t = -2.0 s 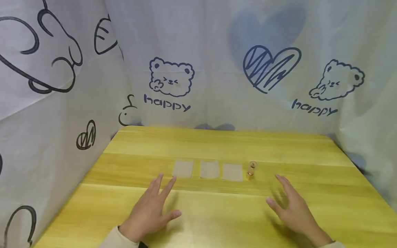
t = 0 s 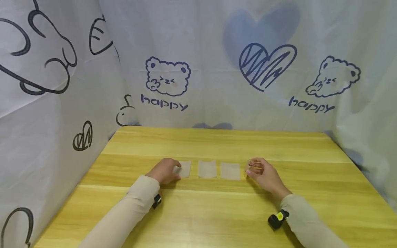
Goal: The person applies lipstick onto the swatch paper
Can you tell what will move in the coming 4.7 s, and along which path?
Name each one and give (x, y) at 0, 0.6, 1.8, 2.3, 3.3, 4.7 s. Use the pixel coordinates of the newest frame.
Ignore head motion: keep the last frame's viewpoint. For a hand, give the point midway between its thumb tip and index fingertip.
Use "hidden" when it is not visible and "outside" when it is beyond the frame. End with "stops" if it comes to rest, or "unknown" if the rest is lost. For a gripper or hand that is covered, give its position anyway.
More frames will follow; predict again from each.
red lipstick in metallic tube: (254, 170) (254, 170) (254, 166) (252, 165) (237, 169) (227, 172)
clear pink lipstick cap: (251, 163) (251, 163) (250, 159) (246, 157) (228, 164) (211, 171)
left hand: (181, 170) (180, 170) (181, 171) (183, 169) (204, 166) (212, 171)
right hand: (245, 163) (243, 167) (242, 164) (240, 161) (227, 167) (218, 170)

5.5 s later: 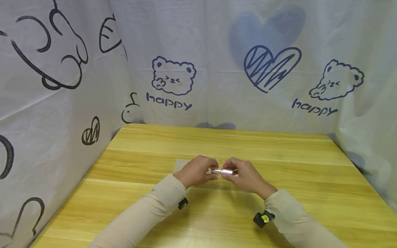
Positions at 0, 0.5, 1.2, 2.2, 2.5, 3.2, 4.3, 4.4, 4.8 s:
red lipstick in metallic tube: (228, 172) (227, 172) (229, 170) (233, 168) (234, 166) (234, 165) stops
clear pink lipstick cap: (214, 171) (213, 171) (209, 169) (208, 170) (205, 172) (201, 181) (201, 184) (201, 184) (202, 187)
left hand: (216, 172) (215, 172) (211, 171) (207, 172) (204, 175) (201, 182) (201, 184) (202, 184) (205, 173)
right hand: (220, 170) (220, 170) (225, 169) (230, 167) (230, 165) (230, 164) stops

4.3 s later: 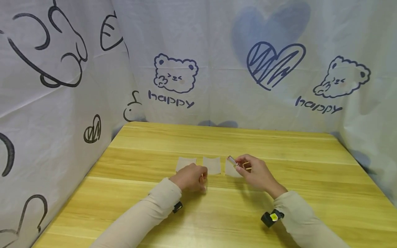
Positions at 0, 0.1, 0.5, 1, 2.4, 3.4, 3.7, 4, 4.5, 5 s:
red lipstick in metallic tube: (236, 163) (236, 163) (234, 162) (229, 163) (224, 159) stops
left hand: (203, 183) (204, 182) (208, 172) (216, 163) (218, 152) stops
right hand: (232, 163) (232, 163) (231, 161) (227, 160) (223, 157) (224, 155) (223, 155) (224, 154) stops

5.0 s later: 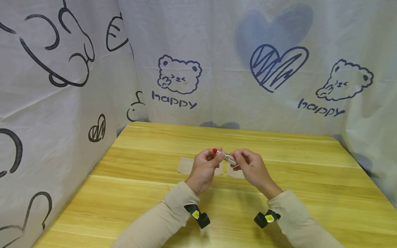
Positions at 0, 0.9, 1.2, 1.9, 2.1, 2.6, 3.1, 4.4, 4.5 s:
red lipstick in metallic tube: (227, 158) (227, 156) (227, 156) (225, 154) (225, 155) (225, 155) (223, 155) (216, 148) (216, 149)
left hand: (221, 151) (220, 149) (220, 148) (220, 148) (221, 148) (221, 148) (219, 149) (193, 154) (190, 155)
right hand: (228, 153) (226, 156) (226, 156) (227, 156) (227, 156) (227, 156) (226, 155) (217, 149) (216, 149)

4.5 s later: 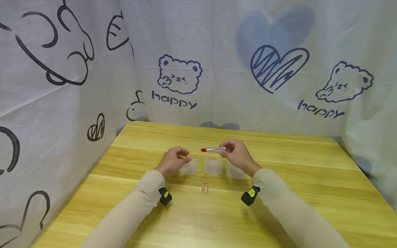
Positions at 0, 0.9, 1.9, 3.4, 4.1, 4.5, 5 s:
red lipstick in metallic tube: (215, 149) (209, 155) (197, 156) (196, 157) (196, 159) stops
left hand: (190, 155) (182, 166) stops
right hand: (216, 149) (208, 152) (197, 154) (195, 155) (195, 156) stops

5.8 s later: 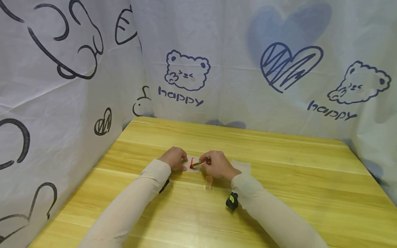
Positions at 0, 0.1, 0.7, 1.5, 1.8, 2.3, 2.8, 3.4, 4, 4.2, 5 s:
red lipstick in metallic tube: (200, 163) (200, 164) (200, 166) (201, 165) (203, 163) (211, 160) (218, 158) (227, 156) stops
left hand: (187, 163) (187, 163) (187, 163) (187, 163) (187, 163) (187, 163) (190, 160) (207, 160) (213, 164) stops
right hand: (199, 161) (199, 161) (198, 163) (199, 162) (201, 161) (208, 158) (216, 156) (224, 153) stops

